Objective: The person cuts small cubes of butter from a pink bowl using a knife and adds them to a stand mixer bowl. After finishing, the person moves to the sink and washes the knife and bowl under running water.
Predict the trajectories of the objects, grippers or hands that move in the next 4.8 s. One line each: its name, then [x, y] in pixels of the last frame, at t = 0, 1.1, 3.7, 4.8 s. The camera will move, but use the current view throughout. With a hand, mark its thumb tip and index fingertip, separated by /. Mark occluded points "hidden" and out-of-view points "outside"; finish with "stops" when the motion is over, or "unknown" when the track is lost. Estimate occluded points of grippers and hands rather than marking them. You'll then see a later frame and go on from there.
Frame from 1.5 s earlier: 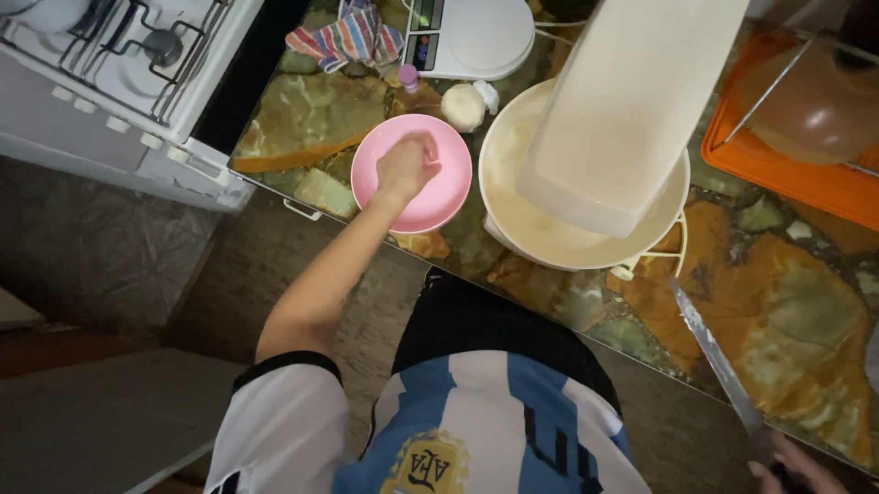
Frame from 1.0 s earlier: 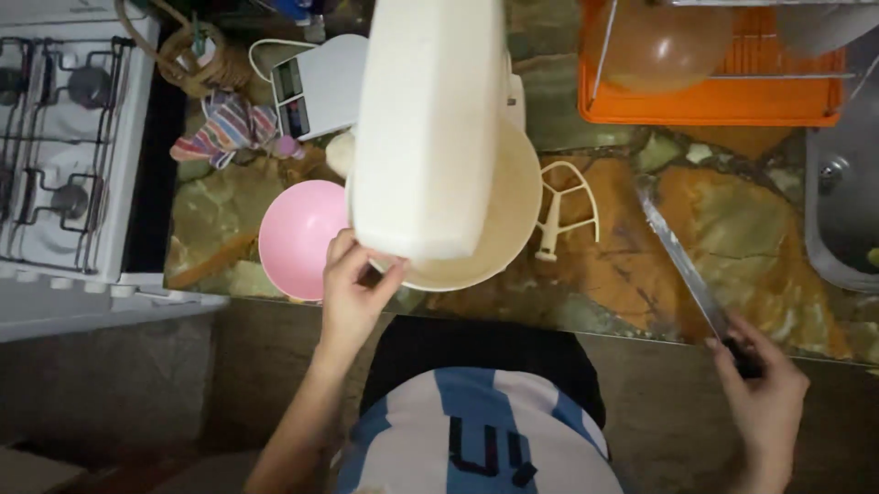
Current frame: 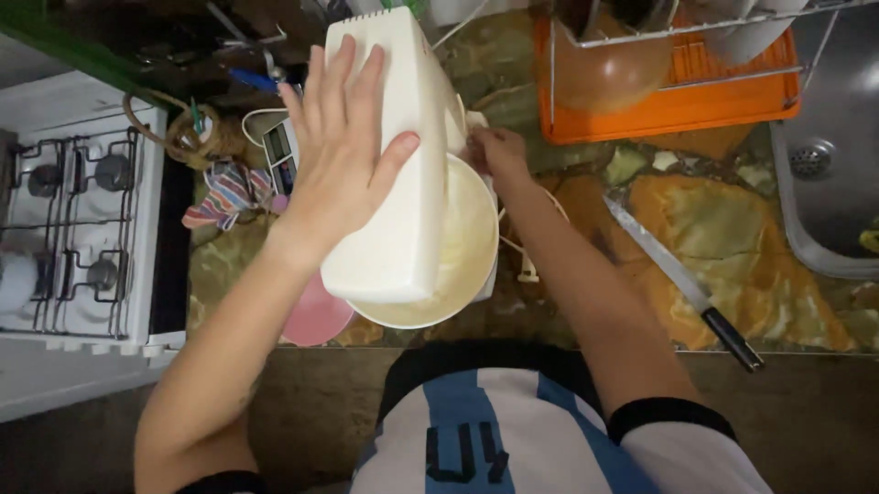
pink plastic bowl: [316, 310] [316, 310] [316, 310] [373, 360]
right hand: [472, 126]/[474, 132] [465, 120]/[475, 126] [582, 204]/[566, 204] [434, 374]/[457, 349]

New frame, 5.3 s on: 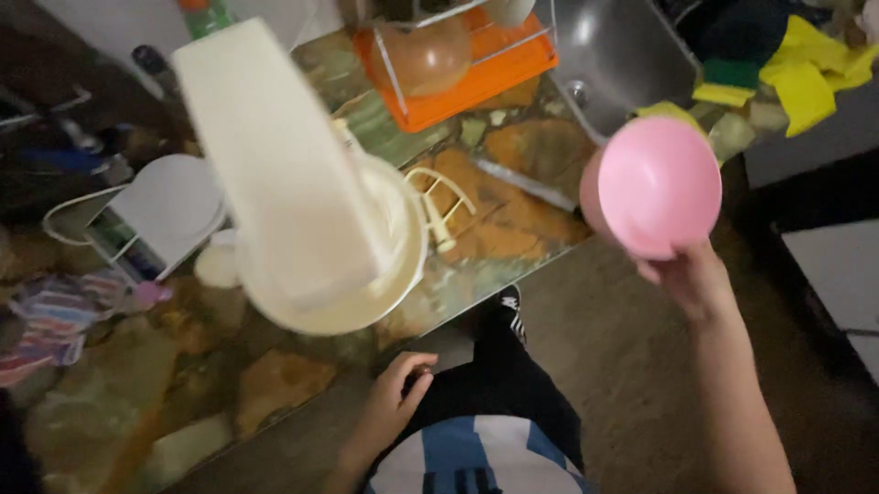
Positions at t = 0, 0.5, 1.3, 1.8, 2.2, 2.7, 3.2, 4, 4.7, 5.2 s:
pink plastic bowl: [658, 187] [682, 169] [705, 144] stops
long black-handled knife: [526, 184] [526, 184] [571, 261] [715, 243] [699, 172] [723, 126] stops
chrome tap handle: hidden hidden hidden hidden hidden outside outside [762, 9] [776, 8] [776, 8]
left hand: [425, 374]/[434, 361] [525, 348]/[524, 336] [546, 320]/[551, 306] [538, 307]/[547, 294] [576, 283]/[577, 269] [679, 240]/[676, 223] [771, 184]/[763, 176] [704, 107]/[697, 94] [780, 66]/[755, 64] [838, 121]/[850, 101]
right hand: [666, 245]/[666, 200] [662, 193]/[651, 184] [590, 314]/[610, 273] [715, 305]/[733, 288] [696, 199]/[686, 191] [651, 123]/[649, 123] outside/[840, 10] outside/[752, 21] [801, 68]/[772, 73] [624, 85]/[599, 102]

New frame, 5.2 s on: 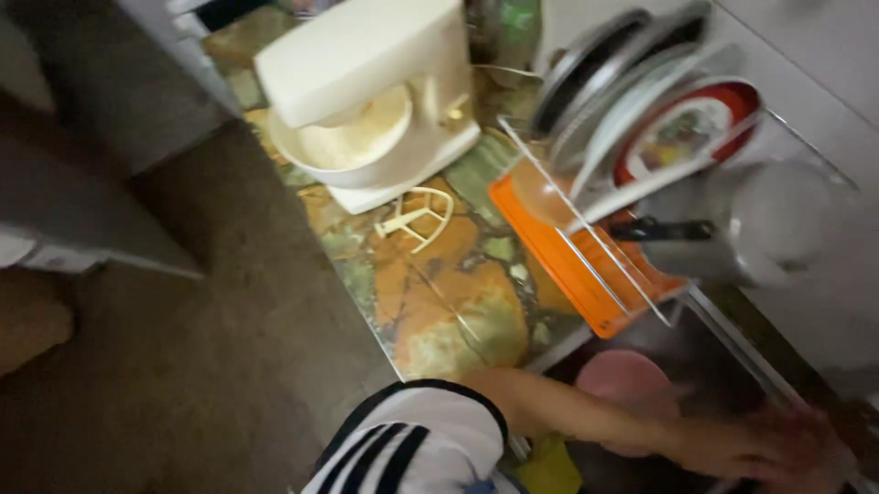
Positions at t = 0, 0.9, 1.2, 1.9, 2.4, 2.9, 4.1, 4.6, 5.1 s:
chrome tap handle: [807, 305] [807, 305] [807, 305] [807, 305] [807, 305] [805, 302] [848, 310] stops
right hand: [581, 233]/[567, 236] [552, 213]/[534, 221] [684, 230]/[654, 236] outside [775, 339]/[744, 324] [826, 310]/[779, 302] [729, 377]/[710, 355] [758, 336]/[746, 333] [754, 342]/[735, 361]

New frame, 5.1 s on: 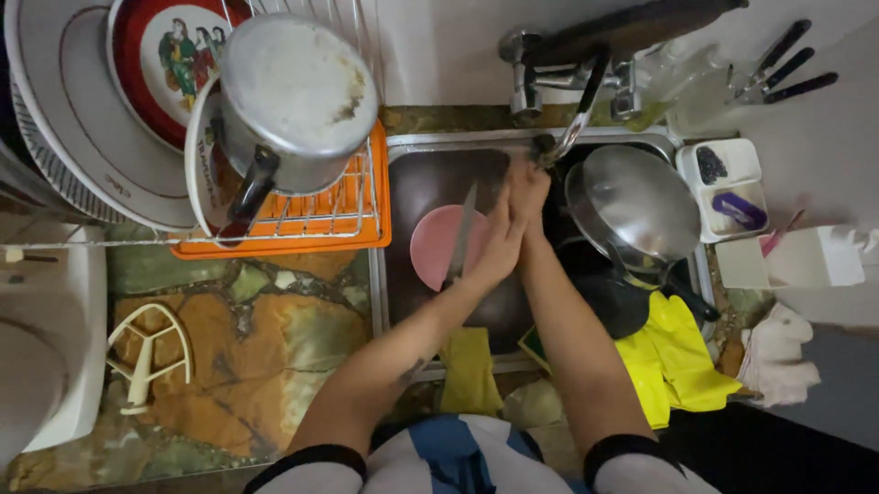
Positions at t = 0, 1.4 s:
green and yellow sponge: [533, 349] [521, 200]
yellow dishcloth: [468, 372] [415, 399]
left hand: [517, 218]/[506, 188] [399, 395]/[422, 374]
right hand: [512, 160]/[515, 184] [547, 164]/[531, 181]

